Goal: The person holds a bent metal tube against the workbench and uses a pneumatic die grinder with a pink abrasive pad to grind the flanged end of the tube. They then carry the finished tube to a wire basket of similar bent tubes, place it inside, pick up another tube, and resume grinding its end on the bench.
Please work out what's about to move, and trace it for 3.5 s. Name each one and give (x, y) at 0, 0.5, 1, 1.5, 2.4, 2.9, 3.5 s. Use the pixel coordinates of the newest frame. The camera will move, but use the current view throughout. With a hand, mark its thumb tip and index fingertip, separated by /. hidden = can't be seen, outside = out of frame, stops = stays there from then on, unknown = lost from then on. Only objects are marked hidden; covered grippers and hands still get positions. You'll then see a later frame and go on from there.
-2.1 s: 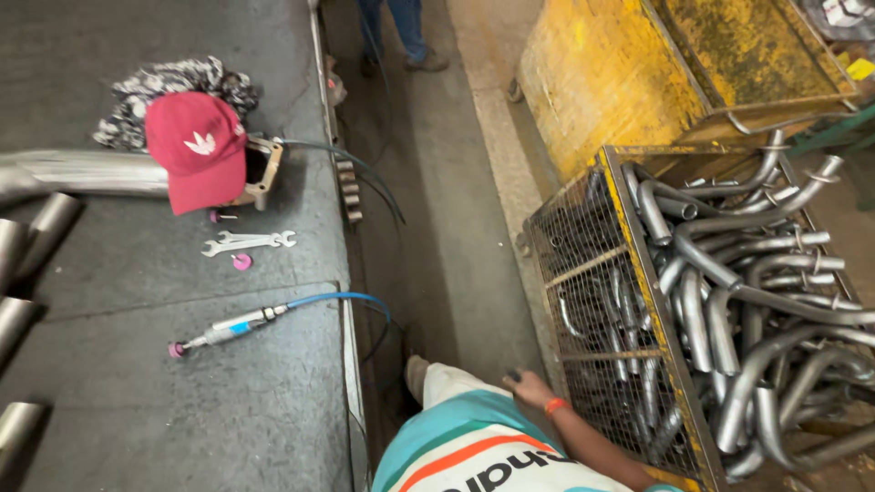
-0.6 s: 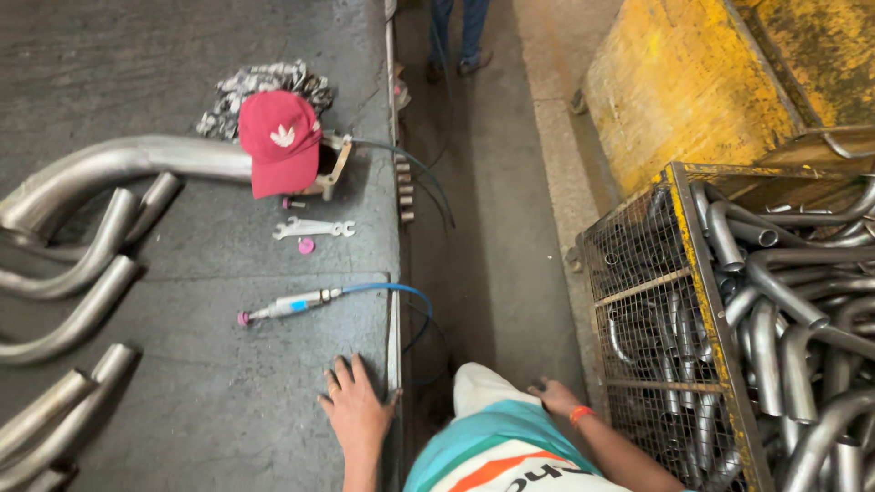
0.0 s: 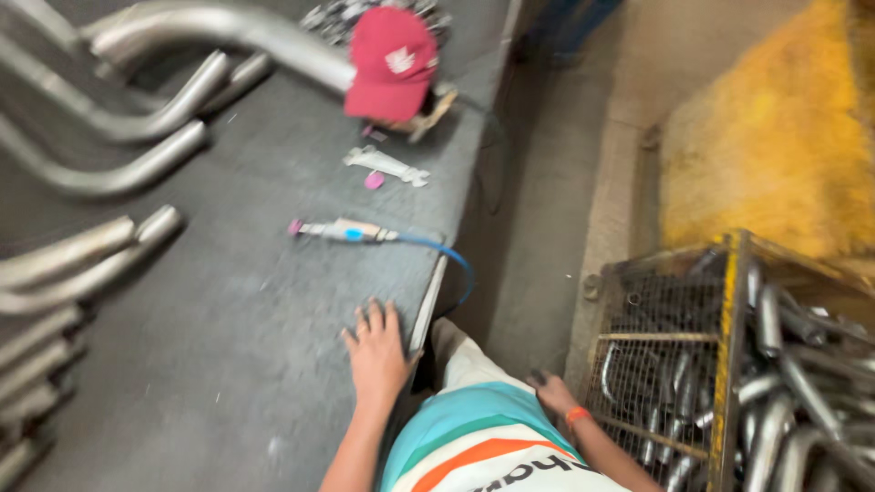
pneumatic die grinder with pink tip: (347, 231) (347, 231) (333, 234) (326, 223) (336, 216) stops
bent steel tube with round flange: (48, 260) (48, 260) (48, 260) (48, 260) (30, 241) (140, 222) (30, 216)
left hand: (418, 354)/(386, 302) (418, 354)/(388, 302) (350, 369)/(330, 344) (25, 313)/outside (132, 210)/(73, 198) (160, 202)/(120, 192) (144, 252)/(114, 213)
right hand: (514, 361)/(520, 350) (430, 256)/(443, 213) (347, 248)/(346, 208) (340, 232)/(341, 204) (349, 234)/(350, 206) stops

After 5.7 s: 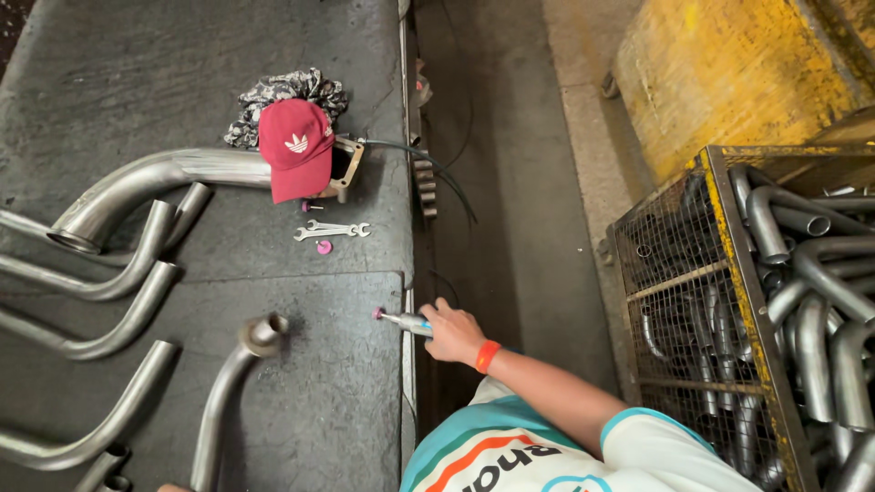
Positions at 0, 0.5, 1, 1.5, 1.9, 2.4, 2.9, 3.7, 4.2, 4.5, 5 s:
pneumatic die grinder with pink tip: (414, 324) (471, 305) (506, 315) (493, 317) (484, 322) (482, 321) (455, 340) (442, 339) stops
bent steel tube with round flange: (208, 444) (233, 426) (260, 406) (246, 418) (250, 412) (256, 413) (251, 422) stops
right hand: (433, 341)/(428, 316) (474, 323)/(476, 303) (506, 323)/(504, 324) (490, 336)/(502, 317) (479, 343)/(483, 312) (475, 341)/(473, 303) (461, 352)/(445, 318) (449, 349)/(430, 321) stops

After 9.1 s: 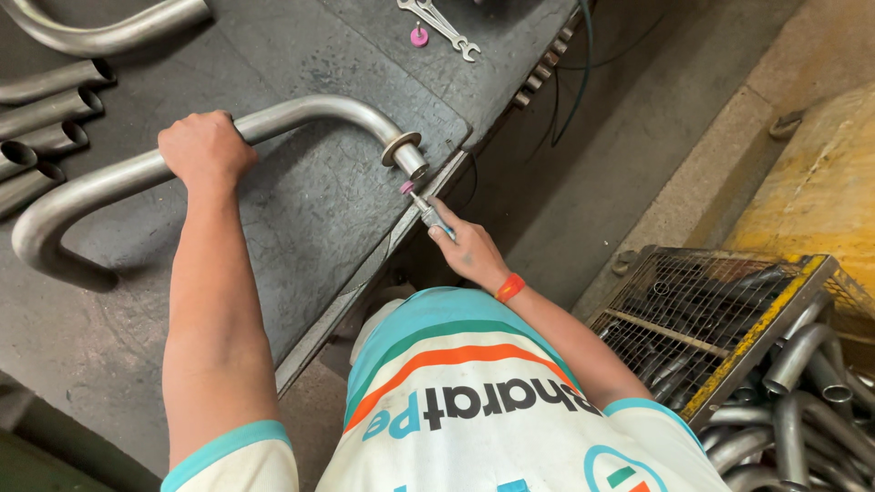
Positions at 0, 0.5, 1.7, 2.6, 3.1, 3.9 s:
pneumatic die grinder with pink tip: (433, 219) (451, 202) (459, 205) (464, 223) (438, 195) (425, 184)
right hand: (435, 230)/(434, 195) (447, 212)/(453, 181) (456, 213)/(462, 179) (456, 242)/(468, 224) (433, 211)/(440, 200) (421, 177)/(418, 188)

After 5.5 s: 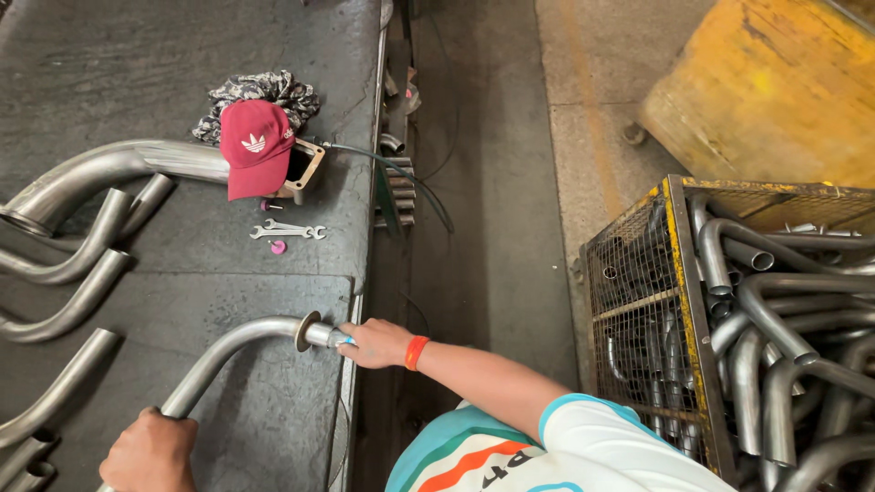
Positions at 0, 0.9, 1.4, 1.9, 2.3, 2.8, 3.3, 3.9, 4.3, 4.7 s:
left hand: (178, 427)/(162, 426) (183, 406)/(164, 400) unknown

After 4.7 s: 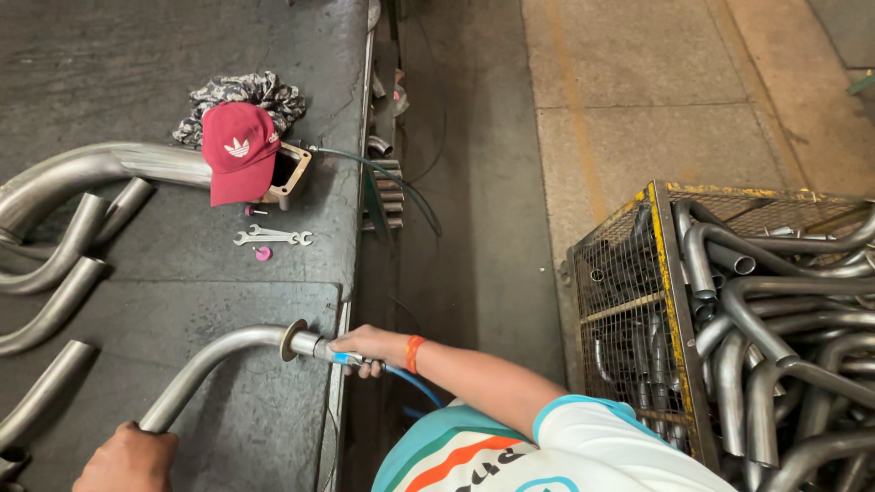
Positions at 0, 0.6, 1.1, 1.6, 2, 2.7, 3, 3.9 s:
right hand: (329, 347)/(328, 355) (333, 355)/(327, 337) (329, 358)/(328, 331) (336, 336)/(340, 352) (330, 360)/(329, 329) (334, 349)/(331, 347) (336, 354)/(335, 331) (332, 366)/(332, 331)

